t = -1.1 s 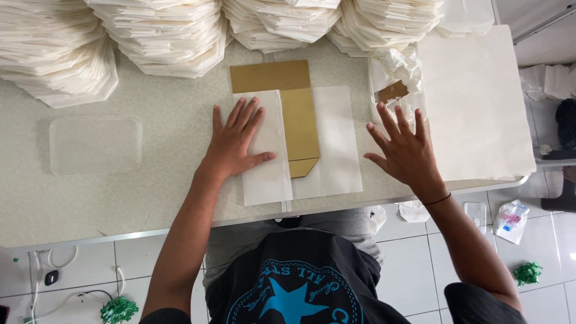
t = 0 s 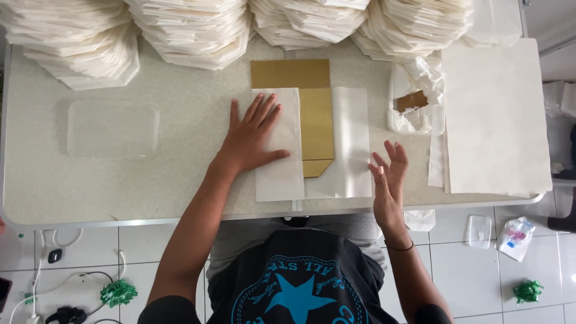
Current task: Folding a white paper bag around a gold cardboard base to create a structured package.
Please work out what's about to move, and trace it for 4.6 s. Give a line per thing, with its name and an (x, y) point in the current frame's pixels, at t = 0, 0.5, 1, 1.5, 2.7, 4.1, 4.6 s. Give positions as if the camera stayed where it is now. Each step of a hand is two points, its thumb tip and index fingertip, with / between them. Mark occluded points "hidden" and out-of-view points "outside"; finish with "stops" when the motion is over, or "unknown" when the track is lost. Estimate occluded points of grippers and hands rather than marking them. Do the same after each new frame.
right hand: (381, 168)/(399, 143) (358, 180)/(375, 143) (342, 116)/(348, 81) (300, 123)/(314, 81) (285, 123)/(293, 83) (286, 138)/(287, 97) (296, 128)/(300, 91)

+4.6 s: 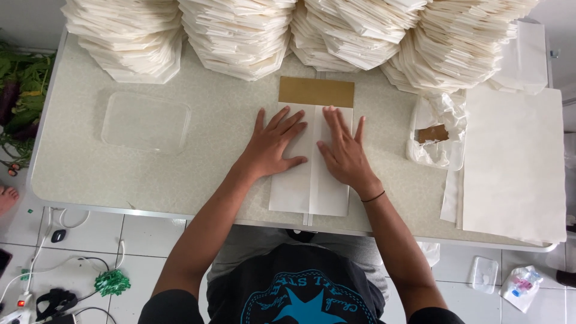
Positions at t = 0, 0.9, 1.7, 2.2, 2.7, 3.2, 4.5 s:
left hand: (308, 160)/(307, 124) (307, 158)/(306, 122) (300, 145)/(306, 123) (300, 144)/(306, 124) (300, 144)/(305, 124) (299, 144)/(305, 124) (292, 143)/(288, 111)
right hand: (318, 143)/(326, 109) (310, 139)/(338, 97) (301, 173)/(322, 118) (301, 189)/(325, 131) (296, 218)/(320, 153) (300, 223)/(324, 158) (346, 181)/(378, 158)

